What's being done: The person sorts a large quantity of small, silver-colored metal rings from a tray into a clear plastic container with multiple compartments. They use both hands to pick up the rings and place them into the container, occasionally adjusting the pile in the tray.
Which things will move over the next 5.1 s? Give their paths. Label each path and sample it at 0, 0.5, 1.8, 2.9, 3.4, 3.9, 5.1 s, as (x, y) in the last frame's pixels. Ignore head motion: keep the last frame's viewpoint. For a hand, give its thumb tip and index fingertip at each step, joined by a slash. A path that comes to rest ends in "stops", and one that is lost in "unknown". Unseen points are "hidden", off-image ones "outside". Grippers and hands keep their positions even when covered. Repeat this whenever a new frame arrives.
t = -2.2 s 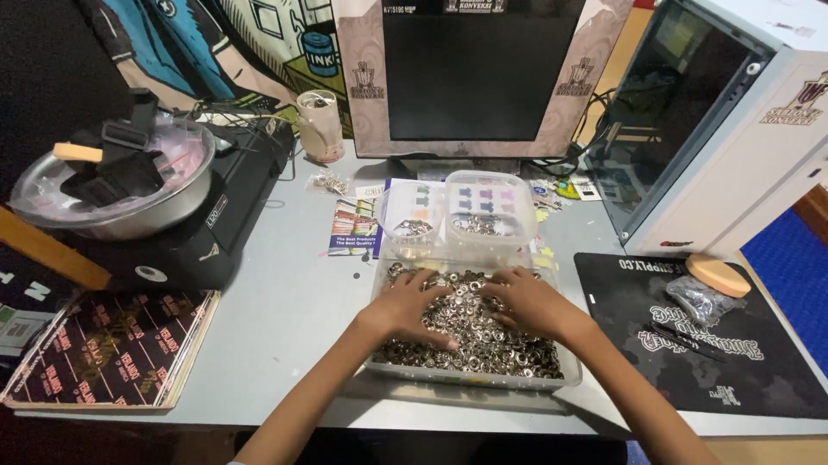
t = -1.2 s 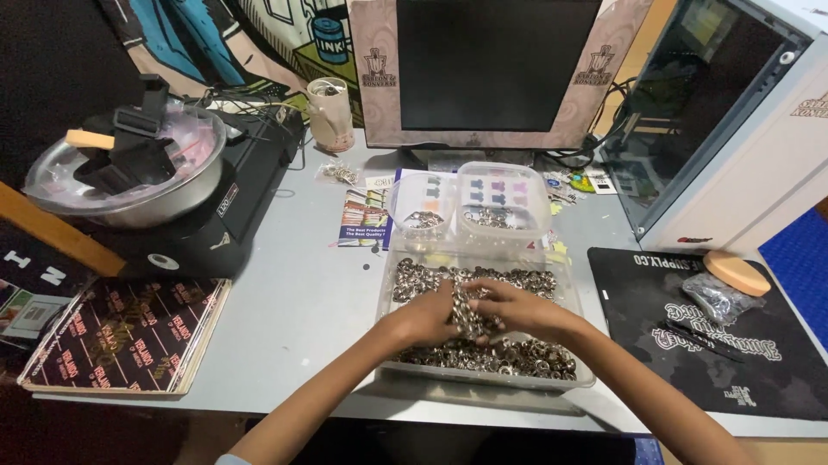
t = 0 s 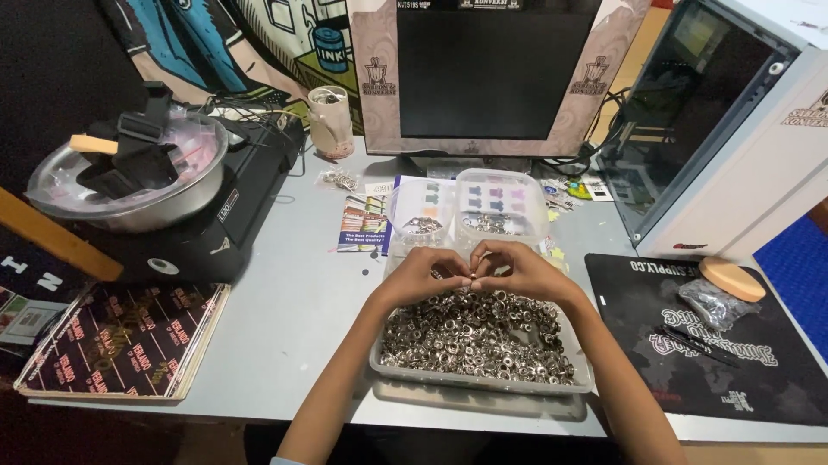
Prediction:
left hand: (468, 286)/(471, 276) (464, 268)/(457, 258) (468, 279)/(466, 269) (469, 282)/(467, 271) (469, 275)/(470, 266) (467, 284)/(468, 272) (432, 253)/(408, 211)
right hand: (472, 288)/(467, 270) (483, 268)/(475, 254) (518, 224)/(513, 212) (519, 225)/(521, 214) (476, 262)/(469, 254) (472, 278)/(469, 271) (499, 231)/(519, 210)

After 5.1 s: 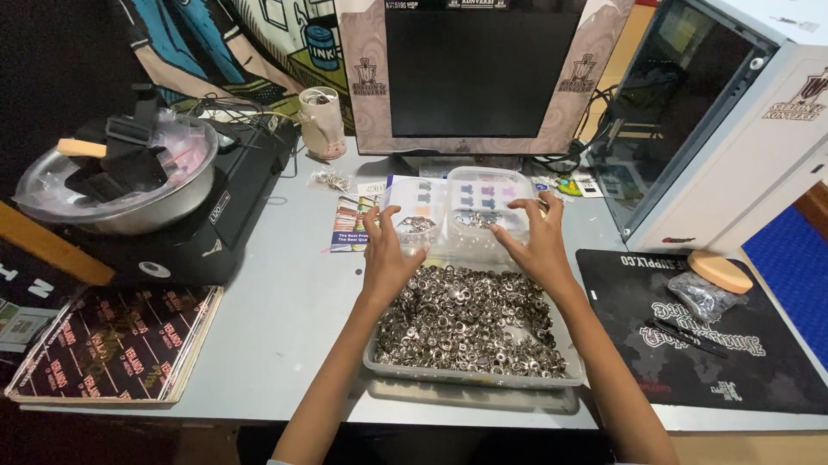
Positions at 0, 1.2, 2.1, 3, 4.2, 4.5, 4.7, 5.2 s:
left hand: (424, 251)/(400, 211) (414, 246)/(376, 196) (443, 250)/(445, 242) (454, 269)/(456, 259) (435, 289)/(442, 283) (434, 293)/(435, 284) (432, 291)/(433, 282) (440, 285)/(441, 279)
right hand: (490, 229)/(510, 207) (508, 292)/(506, 292) (459, 277)/(448, 277) (469, 258)/(463, 253) (451, 324)/(439, 292) (478, 326)/(460, 310) (491, 300)/(482, 293) (479, 287)/(469, 275)

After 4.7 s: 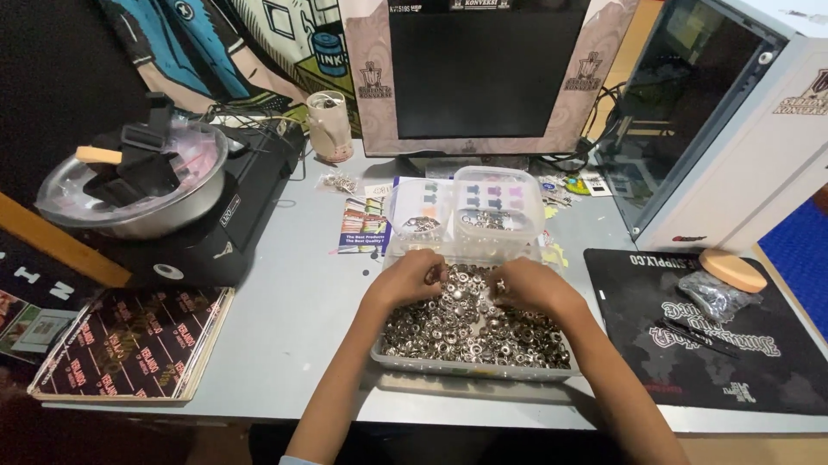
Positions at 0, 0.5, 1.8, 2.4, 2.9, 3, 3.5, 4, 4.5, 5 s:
left hand: (439, 292)/(440, 283) (447, 286)/(448, 280) (449, 285)/(454, 274) (447, 310)/(439, 284) (463, 352)/(444, 315) (463, 346)/(453, 309) (459, 284)/(462, 267) (447, 280)/(462, 268) (452, 282)/(460, 274) (462, 285)/(467, 273)
right hand: (497, 301)/(489, 294) (485, 287)/(475, 275) (502, 237)/(499, 227) (506, 293)/(500, 279) (479, 333)/(476, 313) (469, 333)/(466, 307) (471, 273)/(464, 266) (474, 278)/(470, 272) (477, 283)/(474, 276) (474, 285)/(468, 277)

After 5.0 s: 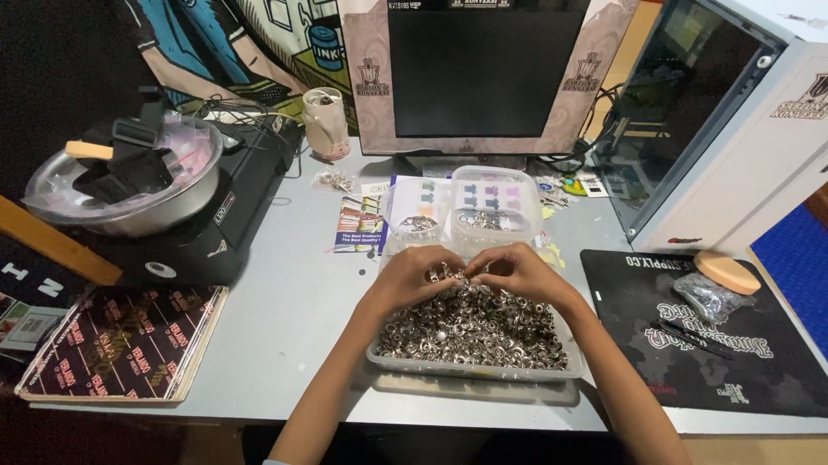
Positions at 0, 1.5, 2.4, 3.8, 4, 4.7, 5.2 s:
left hand: (459, 284)/(464, 272) (440, 254)/(447, 249) (445, 310)/(452, 287) (440, 300)/(445, 291) (442, 291)/(446, 282) (435, 285)/(447, 271) (439, 302)/(447, 285)
right hand: (471, 285)/(465, 276) (473, 310)/(466, 297) (481, 252)/(472, 247) (488, 250)/(487, 242) (501, 232)/(502, 215) (481, 302)/(474, 289) (477, 302)/(473, 301)

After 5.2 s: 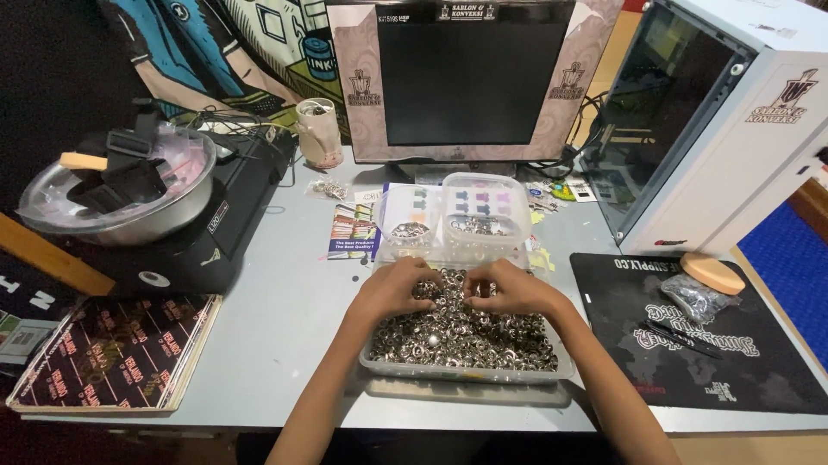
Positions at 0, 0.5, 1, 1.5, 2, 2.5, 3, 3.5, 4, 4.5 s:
left hand: (431, 306)/(439, 289) (426, 306)/(432, 299) (427, 304)/(434, 297) (436, 298)/(438, 292) (443, 327)/(446, 299) (415, 282)/(422, 285) (423, 287)/(432, 285) (424, 288)/(431, 286) (428, 288)/(436, 286) (453, 305)/(454, 294)
right hand: (468, 304)/(464, 304) (467, 280)/(462, 271) (483, 245)/(486, 210) (464, 279)/(456, 273) (473, 318)/(467, 308) (487, 269)/(484, 270) (479, 260)/(475, 266) (466, 278)/(460, 277) (467, 290)/(455, 282) (459, 303)/(452, 300)

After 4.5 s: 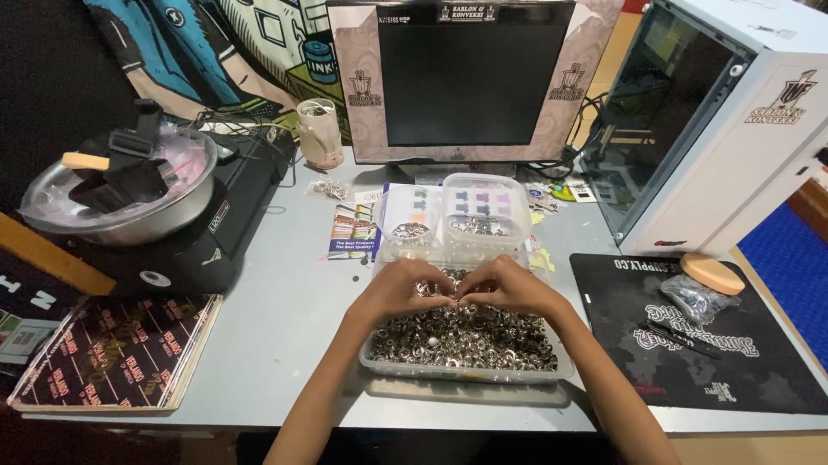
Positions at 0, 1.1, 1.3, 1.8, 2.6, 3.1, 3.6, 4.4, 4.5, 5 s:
left hand: (453, 305)/(455, 294) (411, 244)/(418, 218) (414, 244)/(423, 229) (432, 278)/(448, 263) (446, 295)/(451, 285) (443, 295)/(449, 284) (433, 272)/(438, 261) (408, 245)/(417, 216) (411, 242)/(422, 228) (438, 286)/(448, 280)
right hand: (459, 303)/(452, 300) (465, 295)/(461, 288) (467, 307)/(463, 291) (470, 329)/(471, 323) (460, 309)/(460, 302) (458, 302)/(449, 296) (458, 288)/(449, 279) (465, 300)/(457, 294) (466, 298)/(459, 288) (461, 334)/(462, 331)

